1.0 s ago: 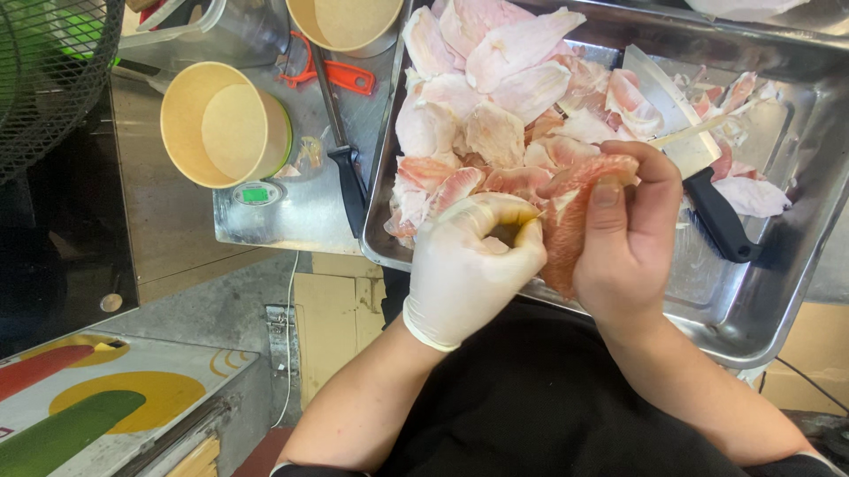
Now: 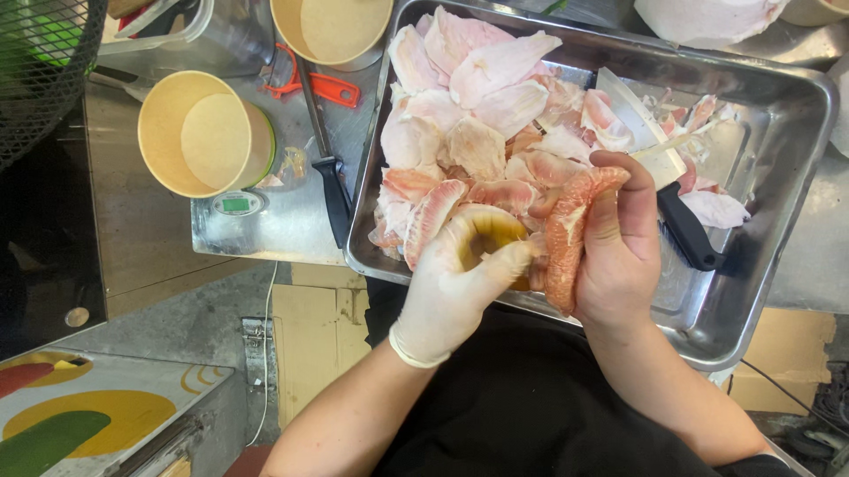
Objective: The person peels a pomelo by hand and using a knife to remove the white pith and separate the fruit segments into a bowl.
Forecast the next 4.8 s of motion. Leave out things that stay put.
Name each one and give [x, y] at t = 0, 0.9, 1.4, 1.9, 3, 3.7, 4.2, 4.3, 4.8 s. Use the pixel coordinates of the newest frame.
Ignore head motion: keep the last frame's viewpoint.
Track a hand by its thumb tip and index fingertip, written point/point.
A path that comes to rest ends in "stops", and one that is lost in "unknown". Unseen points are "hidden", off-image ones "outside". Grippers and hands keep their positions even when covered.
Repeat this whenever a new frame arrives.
peeled pink pomelo segment: [566, 232] [600, 241] [565, 239] [552, 253] [292, 183] [221, 177] [195, 165] [213, 168] [201, 170]
left hand: [524, 252]/[523, 245] [460, 223]/[472, 222] [488, 214]/[482, 191] [514, 259]/[535, 218] [295, 277]/[288, 261] [211, 288]/[212, 270] [181, 239]/[173, 223] [186, 233]/[172, 221] [210, 214]/[189, 194]
right hand: [611, 195]/[600, 167] [630, 198]/[612, 163] [600, 195]/[584, 167] [558, 207]/[546, 176] [252, 141]/[246, 140] [177, 158]/[204, 147] [171, 157]/[201, 139] [184, 155]/[214, 135] [217, 190]/[225, 156]

